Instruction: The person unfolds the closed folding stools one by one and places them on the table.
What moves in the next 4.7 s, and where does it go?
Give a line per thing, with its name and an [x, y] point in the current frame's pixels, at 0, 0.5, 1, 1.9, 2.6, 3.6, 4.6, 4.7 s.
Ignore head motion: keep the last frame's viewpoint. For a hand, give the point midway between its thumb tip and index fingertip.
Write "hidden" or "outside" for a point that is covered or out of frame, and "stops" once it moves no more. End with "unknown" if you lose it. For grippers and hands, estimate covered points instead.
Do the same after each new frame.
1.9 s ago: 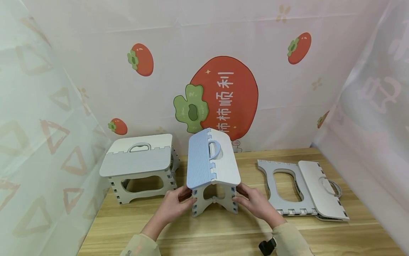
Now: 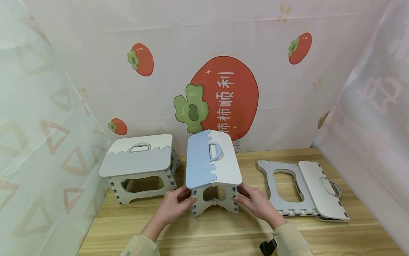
left hand: [191, 194] [191, 194] [180, 186] [185, 171] [194, 164] [201, 159] stops
right hand: [230, 192] [230, 190] [241, 184] [243, 169] [228, 167] [216, 170] stops

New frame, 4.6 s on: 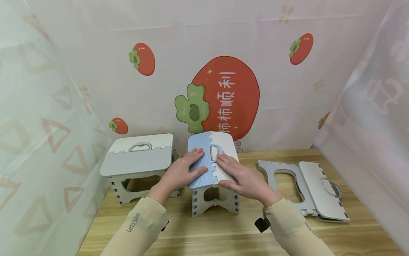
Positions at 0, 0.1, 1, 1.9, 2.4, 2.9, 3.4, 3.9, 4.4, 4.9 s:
right hand: [215, 172] [215, 173] [214, 175] [217, 179] [221, 179] [227, 178] [231, 179] [235, 176] [235, 176] [230, 178]

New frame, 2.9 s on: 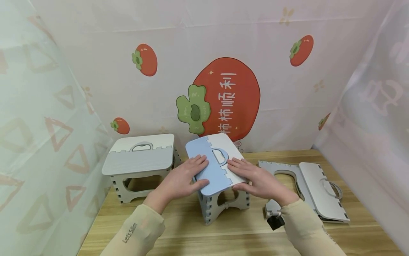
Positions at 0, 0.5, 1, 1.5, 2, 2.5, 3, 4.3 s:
right hand: [228, 178] [232, 178] [235, 176] [236, 175] [231, 177] [225, 182] [222, 181] [223, 179]

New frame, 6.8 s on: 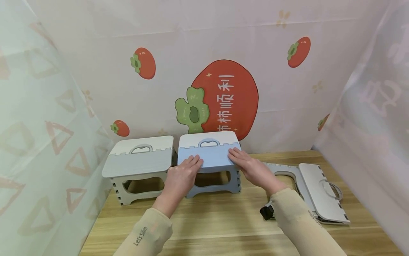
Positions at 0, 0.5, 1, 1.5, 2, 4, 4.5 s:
left hand: [197, 164] [197, 162] [197, 162] [198, 163] [204, 170] [247, 203] [254, 207]
right hand: [229, 162] [228, 160] [228, 159] [236, 163] [267, 168] [327, 193] [325, 193]

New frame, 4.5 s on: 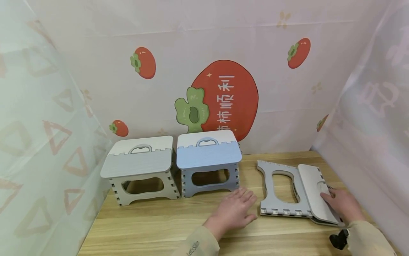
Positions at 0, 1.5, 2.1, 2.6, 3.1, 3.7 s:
gray and white folding stool: [300, 191] [288, 193] stops
left hand: [254, 208] [268, 213] [268, 212] [267, 213] stops
right hand: [324, 193] [312, 193] [313, 191] [322, 190] [320, 198] [321, 204]

